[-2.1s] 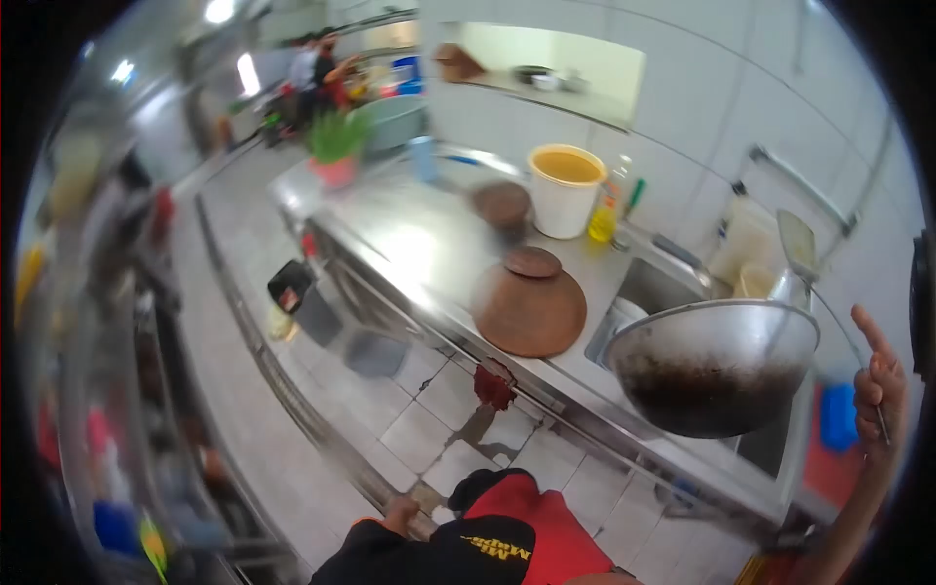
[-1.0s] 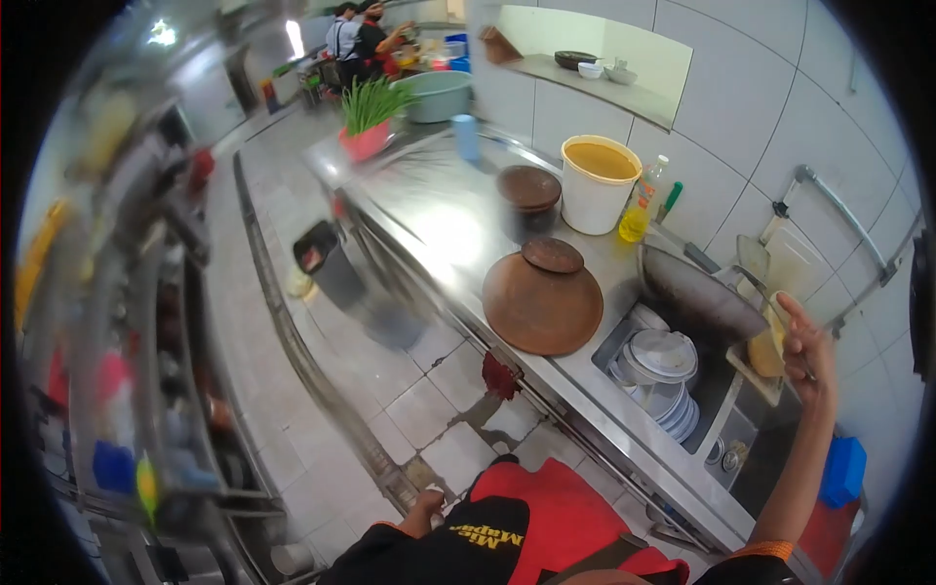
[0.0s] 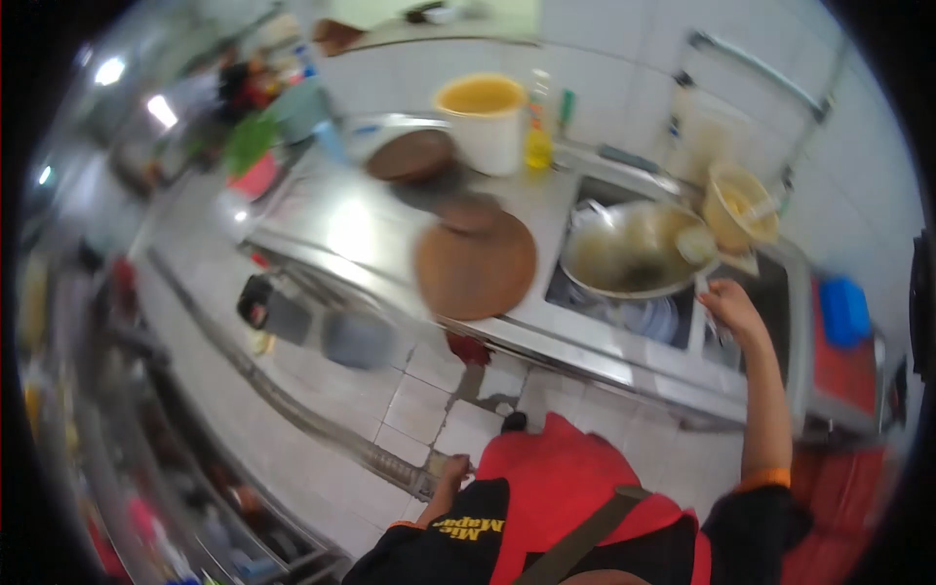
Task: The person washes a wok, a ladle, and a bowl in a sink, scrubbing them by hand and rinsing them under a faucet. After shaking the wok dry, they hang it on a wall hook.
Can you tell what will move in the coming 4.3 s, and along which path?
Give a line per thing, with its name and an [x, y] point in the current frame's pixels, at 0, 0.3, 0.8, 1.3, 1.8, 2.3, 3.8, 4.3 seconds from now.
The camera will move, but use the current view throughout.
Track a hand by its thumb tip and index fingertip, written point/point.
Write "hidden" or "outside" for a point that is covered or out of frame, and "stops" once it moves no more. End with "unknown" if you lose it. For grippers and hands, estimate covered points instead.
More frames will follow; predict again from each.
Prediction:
metal ladle: [699, 256] [686, 271] [673, 240] [649, 271] [651, 238] stops
yellow sponge: hidden [733, 209] [733, 209] [733, 209] [733, 209] [733, 209] [751, 162] hidden
blue faucet handle: [673, 130] [673, 130] [673, 130] [696, 131] [686, 134] [676, 137] stops
left hand: [472, 461]/[472, 461] [455, 407]/[453, 405] [585, 261]/[587, 251] [704, 135]/[701, 122] [676, 126]/[671, 141] [656, 173]/[660, 179] [682, 180]/[683, 180] [659, 178]/[670, 185]
right hand: [698, 295]/[707, 286] [689, 297]/[712, 287] [710, 241]/[711, 232] [690, 257]/[691, 247] [656, 167]/[652, 168] [661, 182]/[654, 179] [737, 158]/[737, 158] [656, 190]/[655, 192]

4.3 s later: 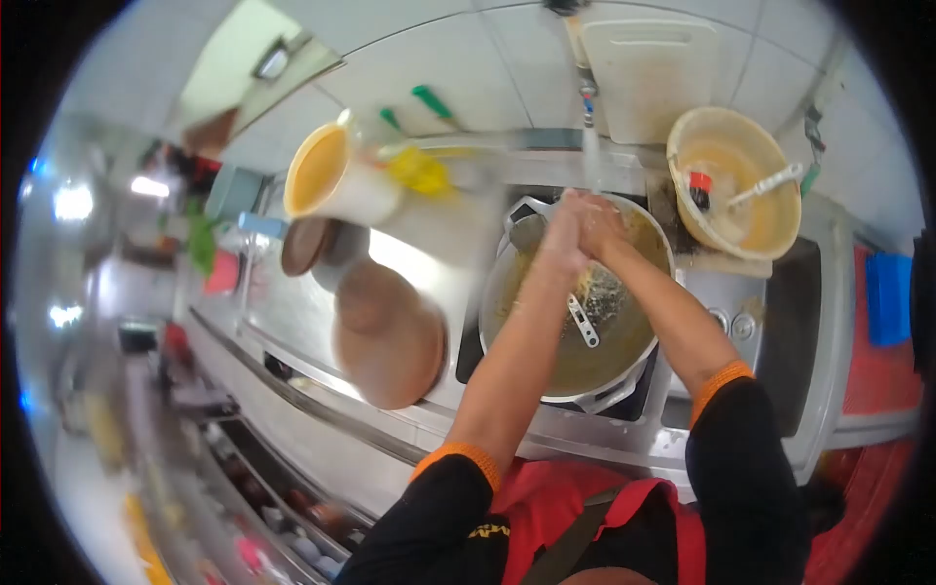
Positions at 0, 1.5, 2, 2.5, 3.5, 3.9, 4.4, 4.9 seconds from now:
large metal wok: [578, 300] [578, 300] [578, 300] [578, 300] [580, 316] [562, 291] [562, 308] [526, 327]
metal ladle: [573, 304] [573, 304] [573, 304] [573, 304] [573, 304] [541, 282] [543, 322] [575, 405]
yellow sponge: hidden [577, 204] [756, 151] [727, 184] stops
left hand: [574, 188]/[595, 192] [555, 199]/[568, 213] [593, 228]/[578, 194] [597, 155]/[602, 156] [533, 196]/[528, 196] [497, 208]/[487, 204] [461, 234]/[452, 235] [424, 228]/[413, 227]
right hand: [574, 208]/[576, 206] [582, 217]/[572, 205] [713, 124]/[722, 132] [610, 186]/[602, 182] [573, 161]/[590, 130] [558, 312]/[566, 292] [562, 356]/[568, 337] [601, 431]/[603, 407]

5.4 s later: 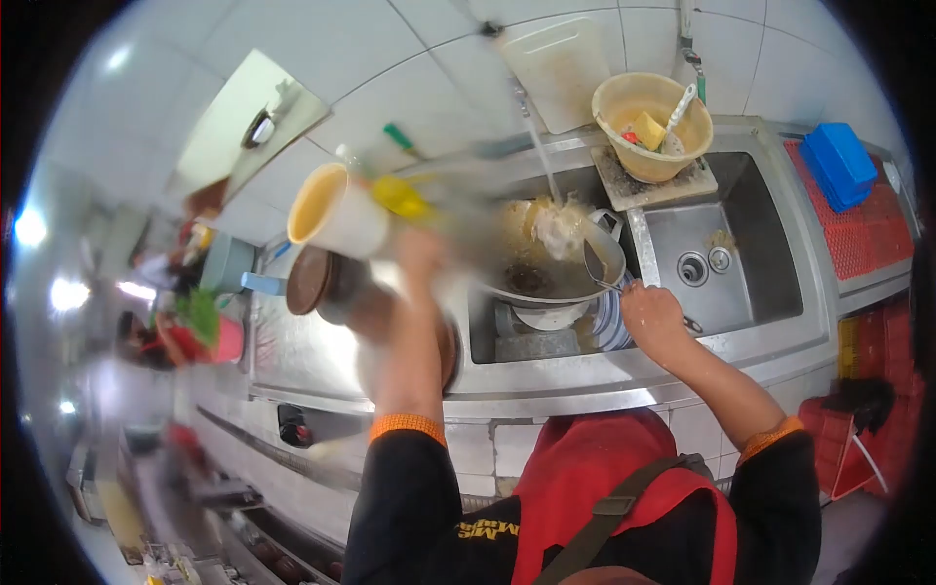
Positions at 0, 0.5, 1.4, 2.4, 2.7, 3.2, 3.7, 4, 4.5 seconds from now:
large metal wok: [538, 249] [525, 251] [537, 253] [538, 263] [537, 264] [533, 276] [520, 254] [525, 262] [525, 262]
metal ladle: [617, 285] [547, 253] [510, 227] [495, 251] [489, 246] [570, 231] [535, 174] [535, 168] [572, 181]
left hand: [430, 231]/[430, 229] [436, 230]/[438, 236] [460, 250]/[479, 270] [469, 276]/[488, 296] [486, 277]/[505, 297] [444, 289]/[454, 306] [443, 208]/[435, 200] [499, 163]/[494, 148] [550, 139]/[548, 140]
right hand: [633, 302]/[634, 297] [558, 255]/[563, 257] [514, 239]/[516, 241] [488, 254]/[491, 257] [490, 250]/[491, 250] [563, 217]/[558, 218] [546, 167]/[544, 166] [547, 161]/[545, 160] [546, 168]/[539, 174]

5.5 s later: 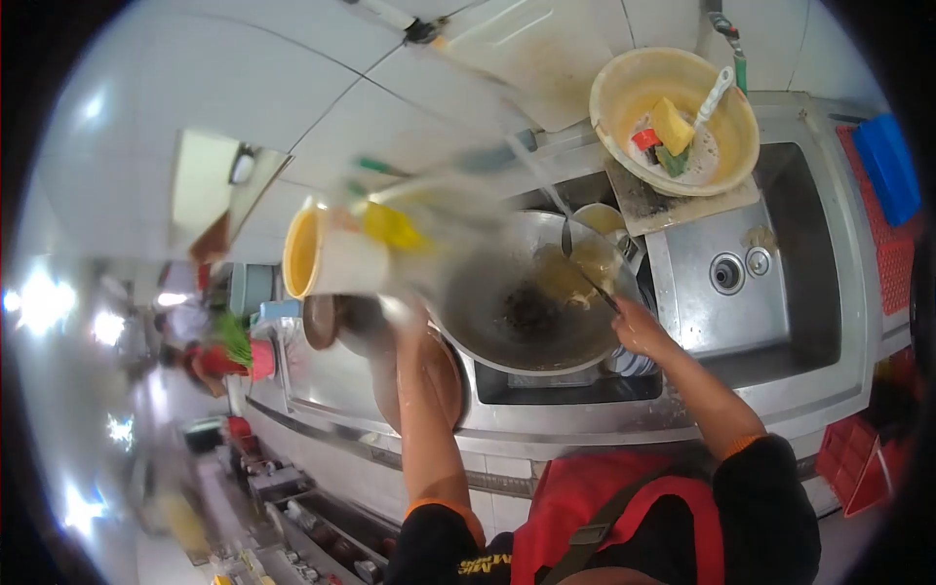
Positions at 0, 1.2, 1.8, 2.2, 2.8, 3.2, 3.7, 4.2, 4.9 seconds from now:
large metal wok: [529, 292] [535, 291] [542, 297] [542, 297] [546, 296] [547, 296] [506, 344] [526, 313] [512, 312]
metal ladle: [592, 282] [598, 366] [600, 382] [596, 375] [595, 380] [598, 367] [615, 408] [580, 353] [585, 268]
left hand: [412, 280]/[428, 301] [440, 204]/[432, 201] [552, 166]/[555, 162] [473, 392]/[470, 392] [487, 375]/[483, 381] [489, 371]/[489, 378] [458, 389]/[457, 395] [512, 381]/[508, 390] [450, 365]/[448, 360]
right hand: [615, 310]/[612, 298] [633, 422]/[637, 396] [629, 431]/[637, 407] [636, 407]/[647, 407] [646, 403]/[637, 385] [645, 400]/[639, 379] [642, 408]/[634, 394] [589, 337]/[593, 327] [596, 269]/[606, 268]

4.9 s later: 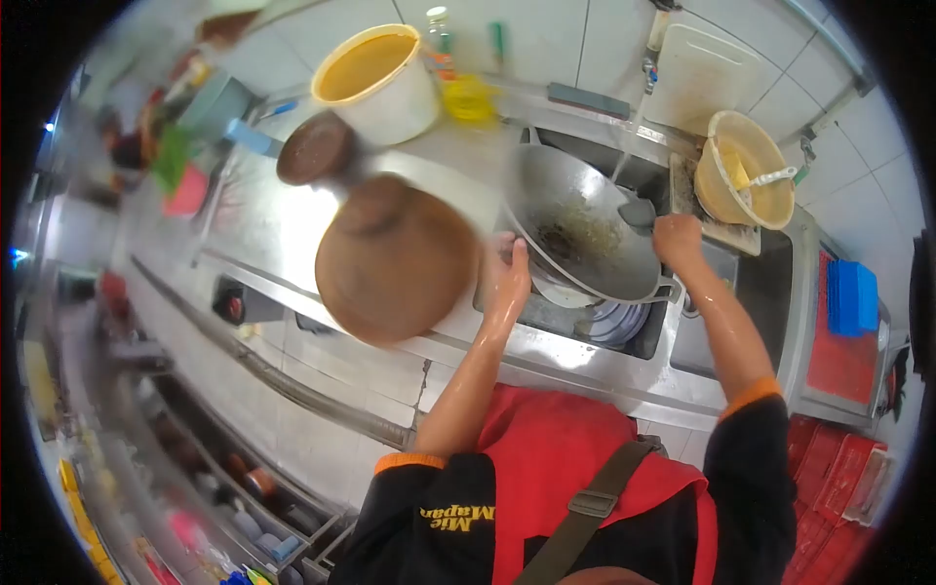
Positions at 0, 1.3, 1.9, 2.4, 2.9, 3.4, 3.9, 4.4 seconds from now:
large metal wok: [581, 224] [590, 225] [590, 225] [565, 234] [571, 249] stops
metal ladle: [652, 222] [612, 221] [582, 159] [611, 218] [613, 316] [552, 310] [611, 311] [582, 278]
left hand: [520, 239]/[508, 236] [626, 140]/[627, 138] [623, 113]/[622, 112] [527, 135]/[508, 129] [459, 179]/[465, 201] [458, 260]/[472, 270] [523, 237]/[520, 257] [562, 260]/[556, 269]
right hand: [663, 227]/[667, 231] [621, 230]/[618, 228] [618, 151]/[615, 146] [615, 214]/[609, 211] [628, 318]/[630, 321] [578, 318]/[573, 318] [614, 316]/[614, 317] [584, 292]/[588, 293]

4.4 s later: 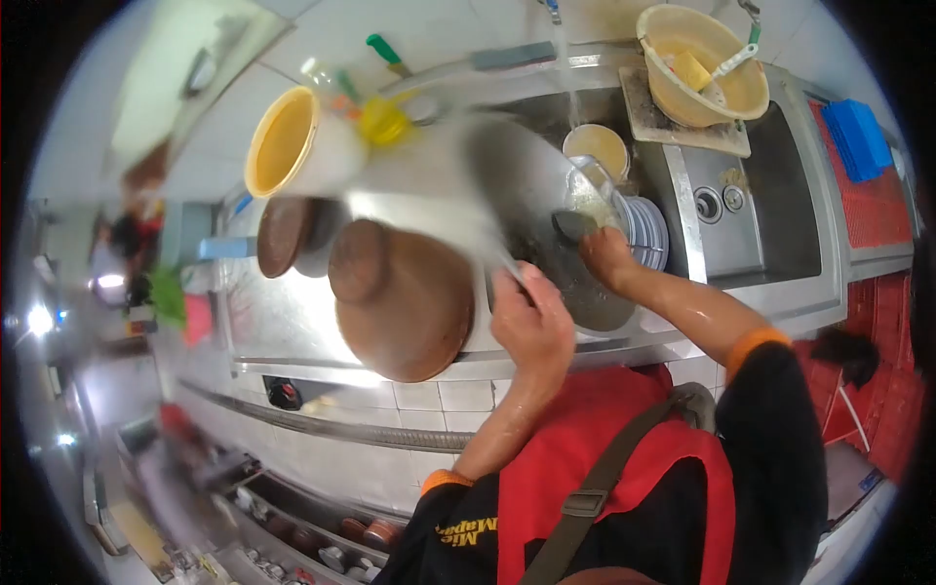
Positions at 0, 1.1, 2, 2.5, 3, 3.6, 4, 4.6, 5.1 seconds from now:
large metal wok: [553, 227] [542, 225] [544, 218] [544, 218] [544, 218] [534, 217] [536, 213] [541, 215] [533, 216]
metal ladle: [588, 237] [587, 202] [606, 217] stops
yellow sponge: [690, 70] [690, 70] [682, 79] [687, 50] [569, 245] [526, 258] [537, 157] [567, 177] [526, 162]
left hand: [534, 263]/[535, 271] [579, 328]/[568, 325] [579, 73]/[587, 53] [550, 5]/[532, 2] [531, 109]/[506, 88] [545, 300]/[503, 269] [557, 296]/[506, 260] [563, 300]/[513, 272] [568, 300]/[523, 283]
right hand: [592, 254]/[597, 253] [591, 226]/[593, 224] [696, 98]/[679, 68] [709, 52]/[688, 34] [577, 245]/[574, 232] [529, 278]/[526, 252] [533, 184]/[536, 155] [570, 184]/[568, 172] [516, 164]/[529, 154]

